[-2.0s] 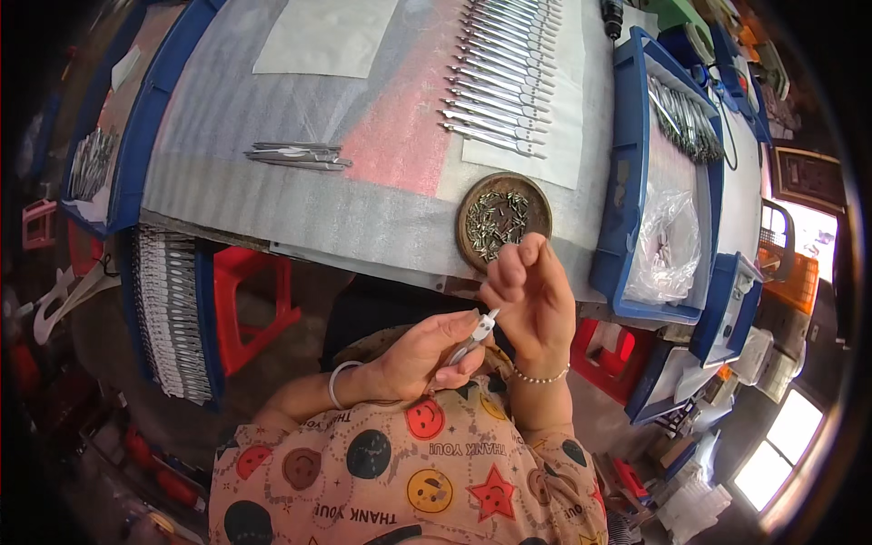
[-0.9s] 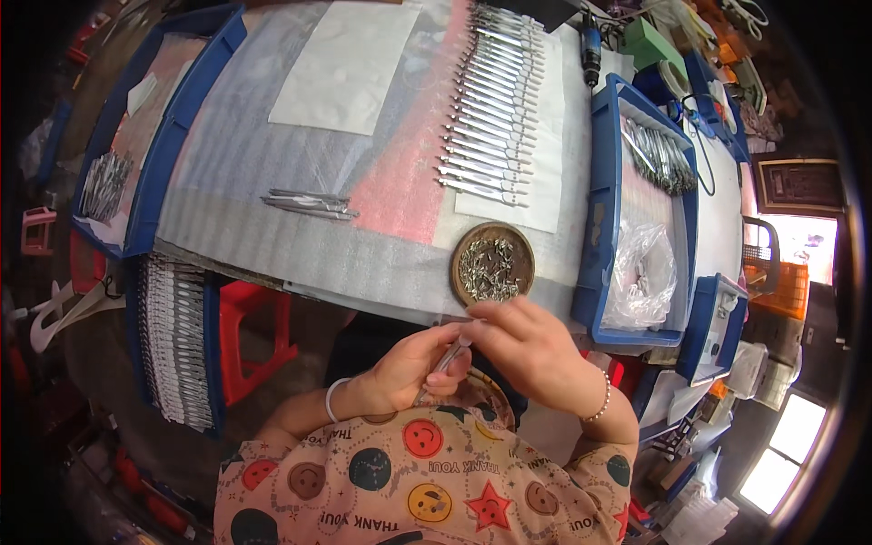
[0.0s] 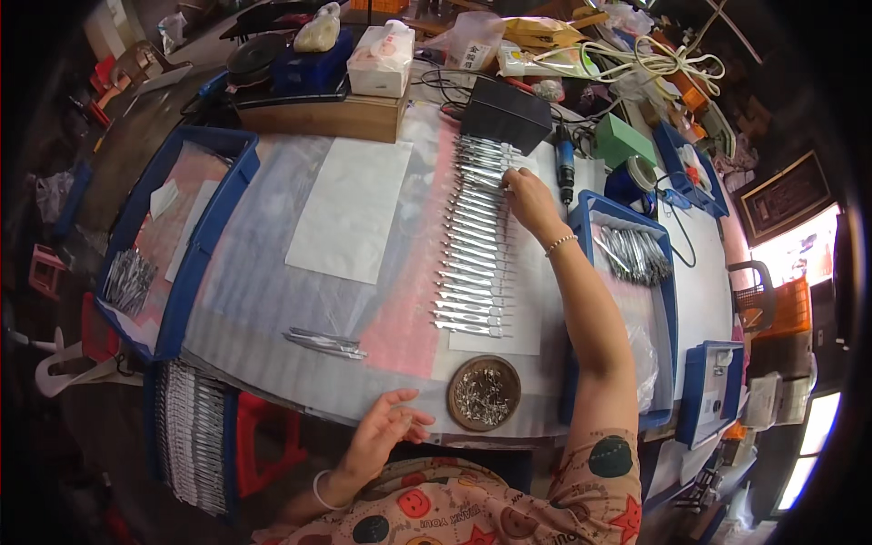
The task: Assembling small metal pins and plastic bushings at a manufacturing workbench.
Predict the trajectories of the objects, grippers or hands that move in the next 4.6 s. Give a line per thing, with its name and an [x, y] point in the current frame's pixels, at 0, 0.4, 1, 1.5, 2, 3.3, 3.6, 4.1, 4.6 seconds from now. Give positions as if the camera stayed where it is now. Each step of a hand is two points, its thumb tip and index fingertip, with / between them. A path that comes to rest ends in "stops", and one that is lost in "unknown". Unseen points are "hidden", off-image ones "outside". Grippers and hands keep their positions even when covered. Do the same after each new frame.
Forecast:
silver metal compass leg: hidden hidden hidden [336, 339] [397, 425] [442, 480] [445, 484] [454, 487] [456, 486]
left hand: [406, 417]/[412, 396] [410, 420]/[418, 403] [331, 348]/[339, 326] [334, 338]/[334, 331] [379, 438]/[379, 428] [442, 485]/[446, 481] [448, 487]/[451, 486] [458, 489]/[457, 491] [459, 488]/[460, 490]
right hand: [511, 191]/[510, 186] [510, 185]/[507, 180] [503, 373]/[495, 351] [456, 491]/[450, 476] [451, 439]/[443, 425] [444, 459]/[439, 460] [447, 459]/[440, 465] [456, 464]/[449, 467] [458, 463]/[452, 467]

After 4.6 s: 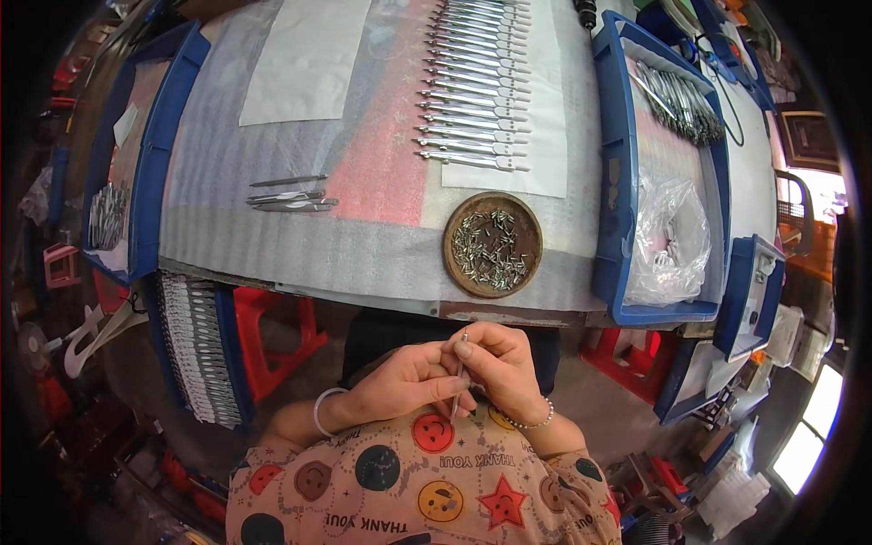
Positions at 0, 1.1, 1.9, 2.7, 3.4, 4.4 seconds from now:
silver metal compass leg: [458, 377] [435, 360] [470, 334] [466, 348] [466, 358] [482, 353]
left hand: [462, 380]/[464, 382] [411, 338]/[436, 327] [459, 343]/[469, 328] [458, 359]/[457, 348] [478, 330]/[469, 333] [497, 319]/[489, 324]
right hand: [461, 345]/[453, 351] [628, 74]/[627, 75] [497, 338]/[491, 320] [468, 351]/[471, 338] [482, 302]/[487, 311] [497, 292]/[499, 300]

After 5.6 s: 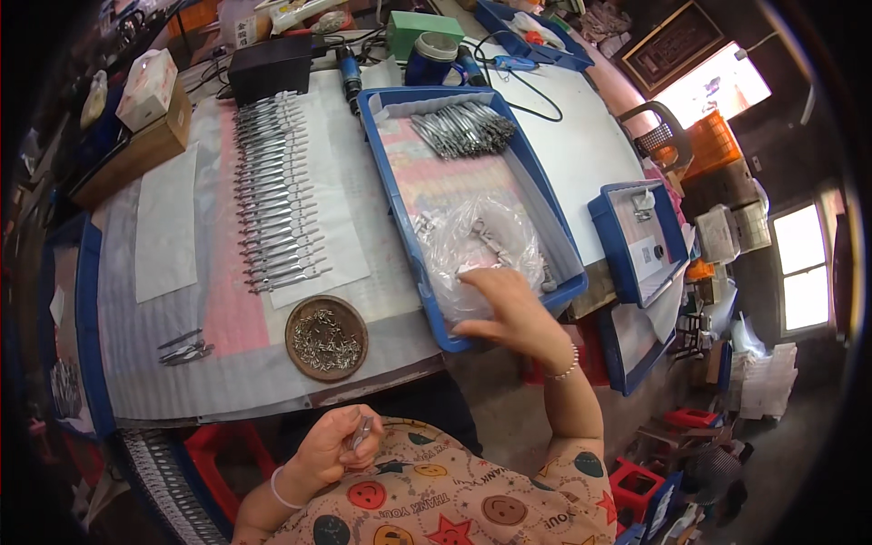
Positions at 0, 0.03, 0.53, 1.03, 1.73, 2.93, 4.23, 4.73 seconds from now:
white plastic compass head: hidden hidden hidden hidden hidden [361, 416] [344, 420] [356, 410]
left hand: [355, 410]/[376, 429] [355, 410]/[376, 429] [349, 415]/[371, 432] [359, 420]/[378, 438] [353, 419]/[372, 439] [349, 431]/[356, 424] [342, 407]/[369, 423] [346, 403]/[369, 419]
right hand: [474, 307]/[474, 275] [469, 311]/[469, 279] [528, 242]/[523, 230] [463, 325]/[461, 299] [503, 268]/[496, 259] [367, 407]/[359, 395] [318, 344]/[319, 364] [316, 333]/[313, 352]

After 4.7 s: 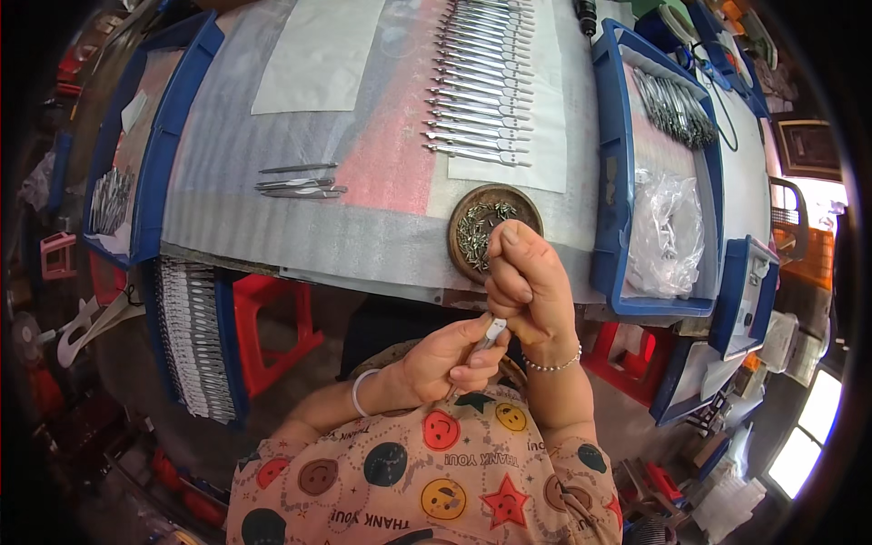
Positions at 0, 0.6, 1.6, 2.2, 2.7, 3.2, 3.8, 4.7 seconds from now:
silver metal compass leg: [478, 350] [472, 345] [450, 329] [456, 331] [460, 334] [468, 335] [475, 334] [452, 336]
white plastic compass head: [495, 328] [488, 320] [465, 302] [472, 305] [476, 308] [481, 318] [484, 321] [466, 310]
left hand: [486, 316]/[505, 343] [474, 306]/[497, 333] [449, 296]/[472, 322] [455, 298]/[477, 323] [459, 300]/[480, 326] [463, 314]/[481, 332] [468, 325]/[486, 333] [449, 303]/[475, 326]
right hand: [512, 227]/[500, 247] [504, 220]/[491, 244] [500, 247]/[503, 240] [513, 242]/[516, 230] [500, 322]/[501, 317] [478, 340]/[488, 330] [480, 329]/[483, 318] [505, 256]/[507, 244]

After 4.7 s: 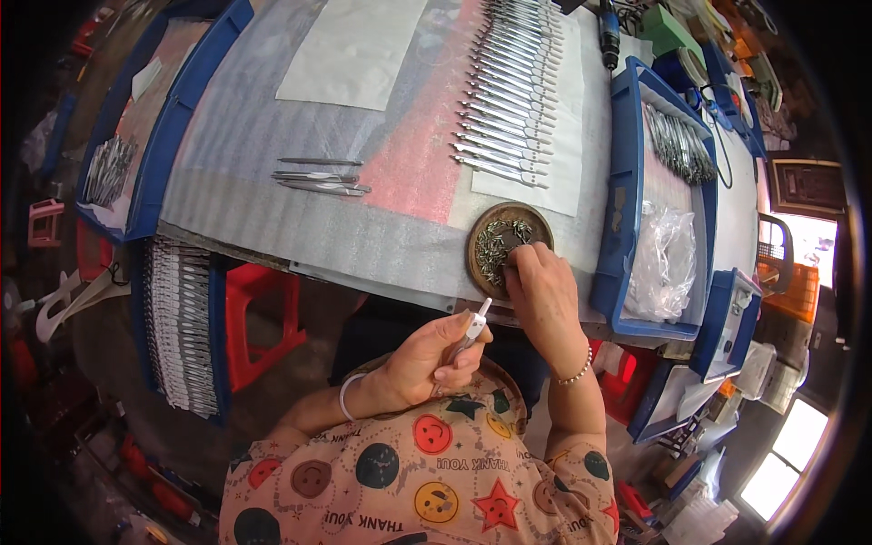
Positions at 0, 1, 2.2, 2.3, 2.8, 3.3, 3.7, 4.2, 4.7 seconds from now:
silver metal compass leg: [463, 345] [465, 344] [478, 369] [477, 373] [488, 374] [476, 358] [455, 364] [496, 135] [514, 31]
white plastic compass head: [478, 320] [482, 320] [500, 348] [499, 351] [497, 346] [494, 341] [514, 261] [535, 133] hidden
left hand: [462, 313]/[486, 337] [465, 309]/[484, 338] [484, 332]/[506, 363] [487, 336]/[505, 366] [503, 354]/[503, 374] [484, 325]/[505, 351] [473, 316]/[501, 322] [394, 239]/[426, 219] [388, 289]/[406, 263]
right hand: [515, 271]/[518, 260] [500, 324]/[501, 311] [564, 268]/[545, 279] [560, 265]/[545, 280] [551, 277]/[536, 295] [543, 266]/[530, 277] [498, 370]/[477, 342] [563, 151]/[553, 140] [544, 46]/[540, 40]

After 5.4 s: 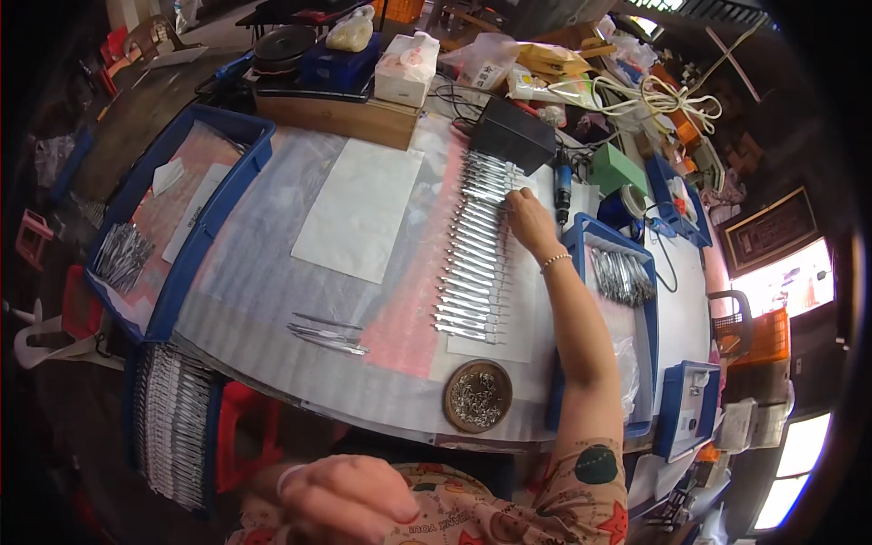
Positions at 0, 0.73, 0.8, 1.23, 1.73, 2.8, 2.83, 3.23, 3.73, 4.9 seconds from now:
silver drawing compass with white head: hidden [485, 213] [486, 212] [485, 203] [478, 204] [397, 386] [397, 386] [403, 393] [407, 396] [463, 428]
left hand: outside/[377, 528] [389, 433]/[390, 410] [391, 433]/[394, 411] [403, 435]/[406, 413] [418, 416]/[423, 384] [403, 385]/[427, 378] [403, 386]/[427, 378] [409, 394]/[431, 388] [414, 392]/[439, 388] [454, 429]/[458, 419]
right hand: [514, 211]/[515, 205] [508, 227]/[507, 218] [511, 220]/[510, 212] [512, 202]/[513, 199] [507, 217]/[510, 209] [506, 212]/[504, 207] [507, 210]/[505, 205] [513, 204]/[511, 198] [511, 213]/[510, 202] [480, 421]/[474, 424]

